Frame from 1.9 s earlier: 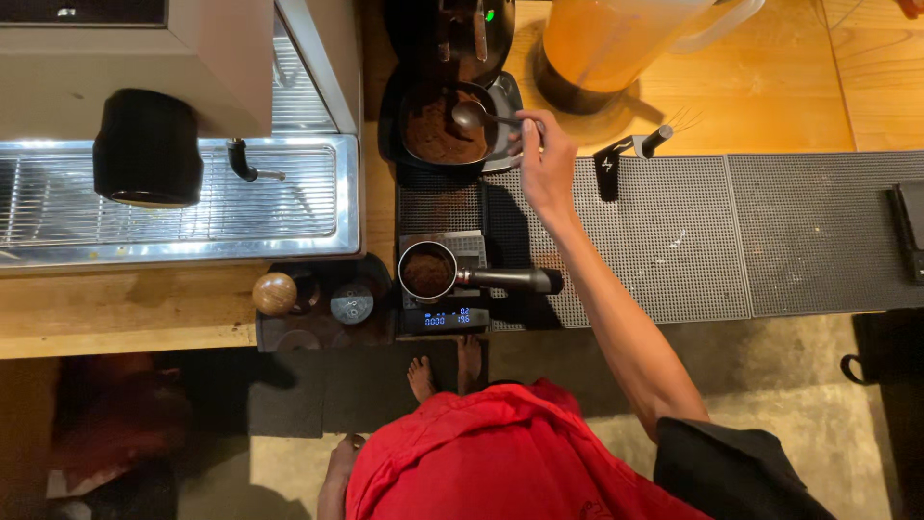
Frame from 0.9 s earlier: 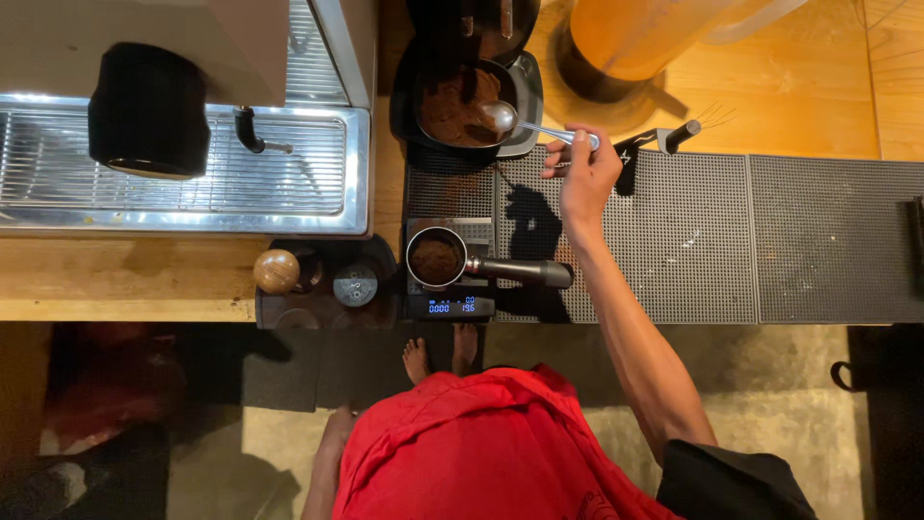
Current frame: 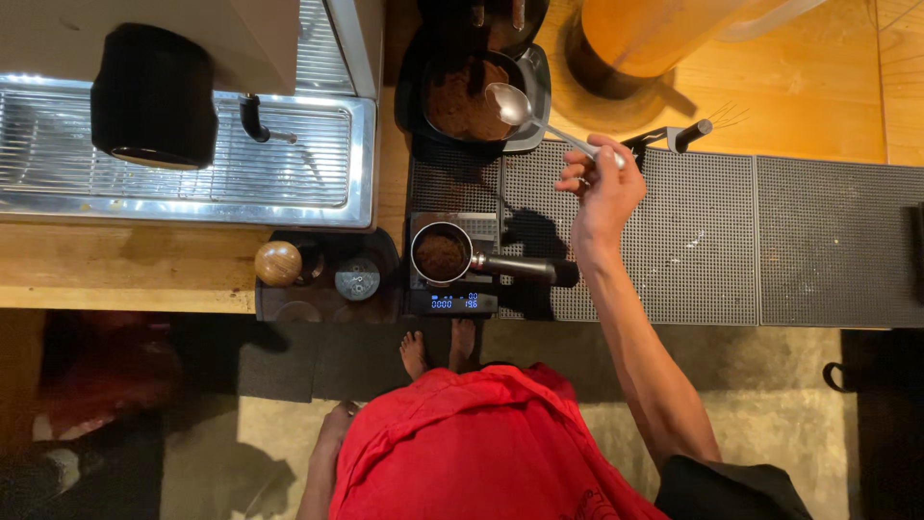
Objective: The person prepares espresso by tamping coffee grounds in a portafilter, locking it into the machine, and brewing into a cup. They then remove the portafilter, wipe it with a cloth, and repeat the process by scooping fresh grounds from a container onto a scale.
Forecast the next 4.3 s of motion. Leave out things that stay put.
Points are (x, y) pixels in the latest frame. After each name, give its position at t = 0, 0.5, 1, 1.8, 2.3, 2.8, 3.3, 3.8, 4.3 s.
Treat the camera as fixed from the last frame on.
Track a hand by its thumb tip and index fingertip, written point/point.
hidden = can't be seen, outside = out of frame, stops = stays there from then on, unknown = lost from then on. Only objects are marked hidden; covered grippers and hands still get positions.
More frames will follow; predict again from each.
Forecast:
metal spoon: (552, 130) (495, 257) (571, 183) (525, 126) (538, 174) (501, 259) (518, 108) (516, 127) (516, 127)
black-handled portafilter: (489, 263) (489, 263) (489, 263) (489, 263) (489, 263) (489, 263) (489, 263) (484, 269) (380, 356)
metal dosing ring: (440, 253) (440, 253) (440, 253) (440, 253) (440, 253) (440, 253) (440, 253) (443, 261) (365, 327)
left hand: (371, 413)/(365, 412) (373, 411)/(362, 421) (367, 408)/(360, 415) (368, 402)/(359, 403) (370, 408)/(364, 410) (367, 407)/(366, 409) (384, 405)/(378, 406) (365, 405)/(364, 406) (375, 449)/(399, 409)
right hand: (610, 157)/(596, 148) (551, 307)/(538, 291) (650, 210)/(630, 202) (573, 124)/(557, 122) (614, 194)/(588, 184) (562, 310)/(543, 289) (571, 117)/(556, 117) (519, 306)/(524, 285) (374, 409)/(395, 403)

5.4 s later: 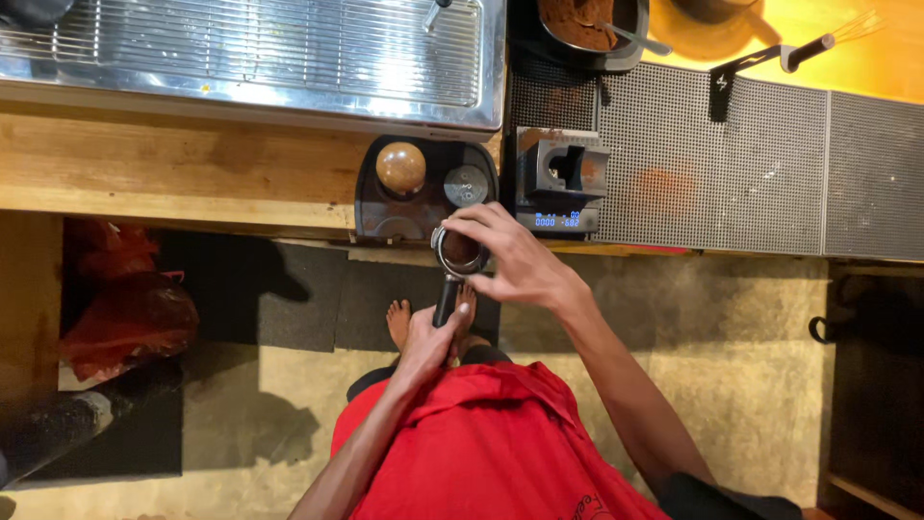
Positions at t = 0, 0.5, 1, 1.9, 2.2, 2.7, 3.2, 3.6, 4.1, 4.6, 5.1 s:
black-handled portafilter: (452, 280) (453, 277) (454, 279) (453, 280) (451, 275) (397, 284) (398, 271) (399, 273) (397, 301) (401, 298) (394, 280)
metal dosing ring: (462, 247) (623, 184) (617, 180) (607, 172) stops
round dark coffee distributor: (465, 186) (465, 186) (465, 186) (451, 244) (458, 242) (469, 194) (466, 189) stops
wooden-handled tamper: (400, 168) (400, 168) (400, 168) (400, 168) (400, 168) (400, 168) (390, 215) (383, 241) (383, 228) (384, 216) (385, 204)
left hand: (467, 315)/(458, 347) (464, 307)/(462, 349) (465, 310)/(462, 352) (465, 305)/(459, 338) (465, 309)/(461, 340) (417, 322)/(414, 361) (412, 300)/(412, 344) (410, 298)/(408, 336) (414, 304)/(399, 337) (414, 310)/(411, 338) (414, 320)/(404, 355)
right hand: (472, 288)/(445, 234) (636, 187)/(632, 177) (579, 199)/(587, 181) (469, 281)/(442, 257) (451, 288)/(455, 228) (454, 213)/(474, 173) (400, 239)/(400, 212) (411, 270)/(389, 244) (375, 263)/(375, 258) (374, 262)/(373, 248) (378, 190)/(375, 176)

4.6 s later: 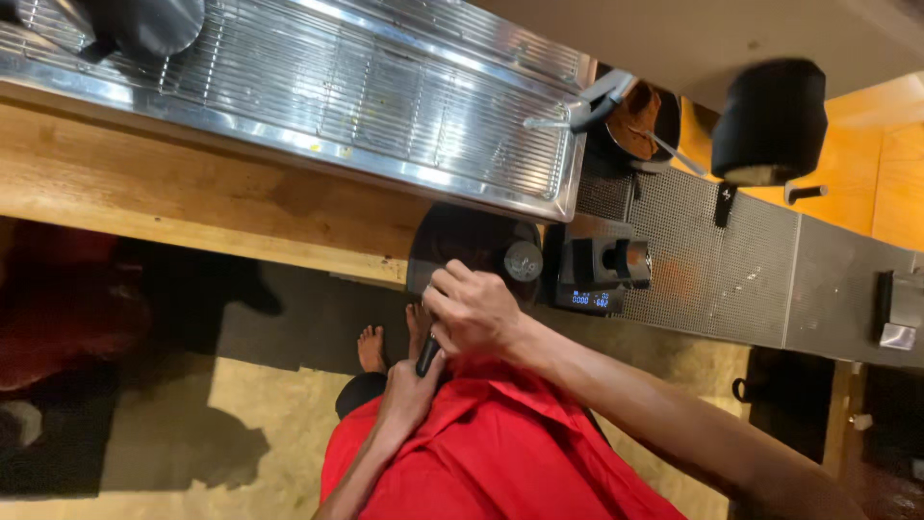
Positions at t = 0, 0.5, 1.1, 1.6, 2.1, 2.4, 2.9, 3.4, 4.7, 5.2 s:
black-handled portafilter: (430, 347) (434, 333) (383, 388) (361, 198) (347, 160) (336, 132) (312, 67) stops
wooden-handled tamper: (450, 279) (450, 266) (468, 236) stops
dark metal pitcher: (141, 23) (141, 23) (141, 23) (141, 23) (141, 23) (141, 23) (141, 23) (232, 27) (384, 66) (384, 66)
left hand: (444, 363)/(434, 388) (452, 377)/(439, 412) (414, 427)/(403, 438) (325, 318)/(315, 305) outside outside (41, 66)/outside (156, 91)/(175, 94) (382, 275)/(390, 275) (568, 325)/(595, 289)
right hand: (441, 327)/(446, 316) (445, 252)/(445, 239) (369, 403)/(342, 342) (294, 250)/(287, 241) outside outside/(283, 23) (334, 100)/(352, 94) outside (622, 282)/(631, 288) (646, 313)/(669, 275)

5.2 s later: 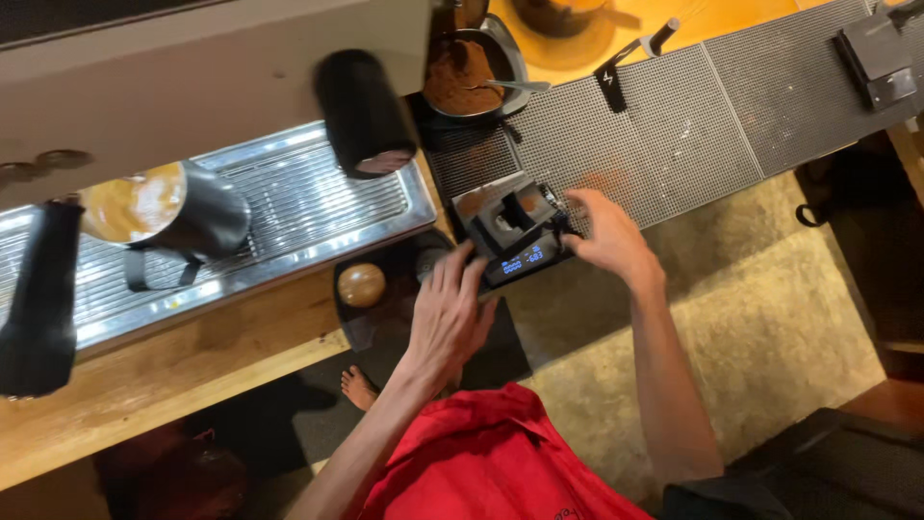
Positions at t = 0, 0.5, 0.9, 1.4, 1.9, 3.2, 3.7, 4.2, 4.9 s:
metal dosing ring: (556, 207) (548, 206) (552, 198) (594, 190) stops
left hand: (493, 307)/(486, 268) (506, 261)/(500, 202) (488, 307)/(472, 265) (242, 465)/(226, 464) outside outside outside outside outside
right hand: (568, 248)/(570, 201) (565, 230)/(563, 228) (568, 225)/(565, 217) (499, 303)/(515, 316) outside outside outside outside outside

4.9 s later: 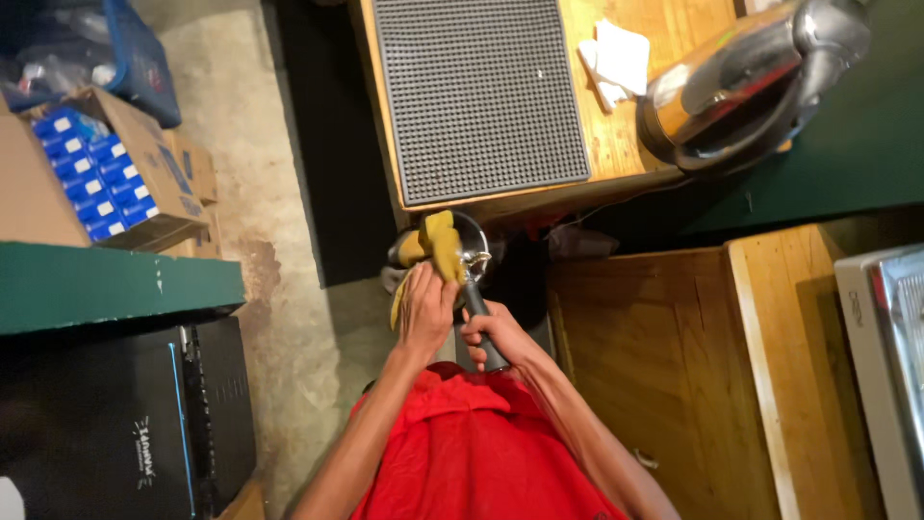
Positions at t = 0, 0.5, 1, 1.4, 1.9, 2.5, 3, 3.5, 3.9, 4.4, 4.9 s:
black-handled portafilter: (471, 285) (477, 284) (528, 273) (549, 349) outside outside outside outside outside outside outside
yellow cloth: (432, 250) (424, 319) (437, 272) (432, 263) hidden hidden hidden hidden hidden hidden hidden
left hand: (454, 290)/(447, 288) (411, 307)/(416, 297) (436, 338)/(447, 284) (451, 317)/(440, 298) unknown
right hand: (461, 336)/(467, 328) (482, 325)/(491, 315) (509, 327)/(513, 317) (519, 400)/(529, 395) outside outside outside outside outside outside outside

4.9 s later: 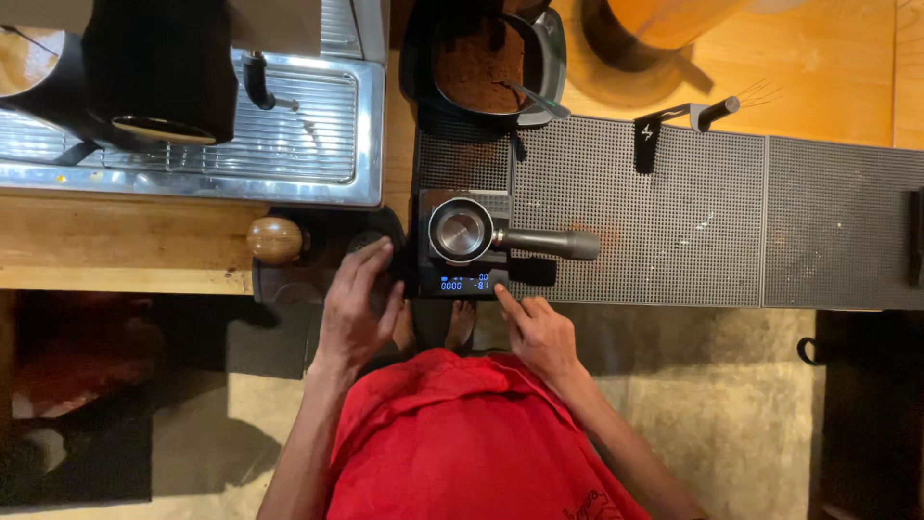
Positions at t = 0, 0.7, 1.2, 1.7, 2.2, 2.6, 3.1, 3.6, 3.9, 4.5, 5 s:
metal spoon: (536, 98) (536, 98) (536, 98) (549, 81) (511, 83) (547, 55) (558, 85) (557, 153) (528, 236) (549, 216) (538, 26)
left hand: (402, 291)/(393, 254) (398, 299)/(365, 255) stops
right hand: (511, 319)/(499, 299) (561, 293)/(575, 268) (642, 178)/(644, 178) (559, 100)/(565, 86) (525, 114)/(521, 98) (567, 65)/(554, 65) (604, 90)/(586, 89) (620, 161)/(596, 156) (599, 246)/(570, 240) (630, 264)/(598, 248) (569, 43)/(554, 40)

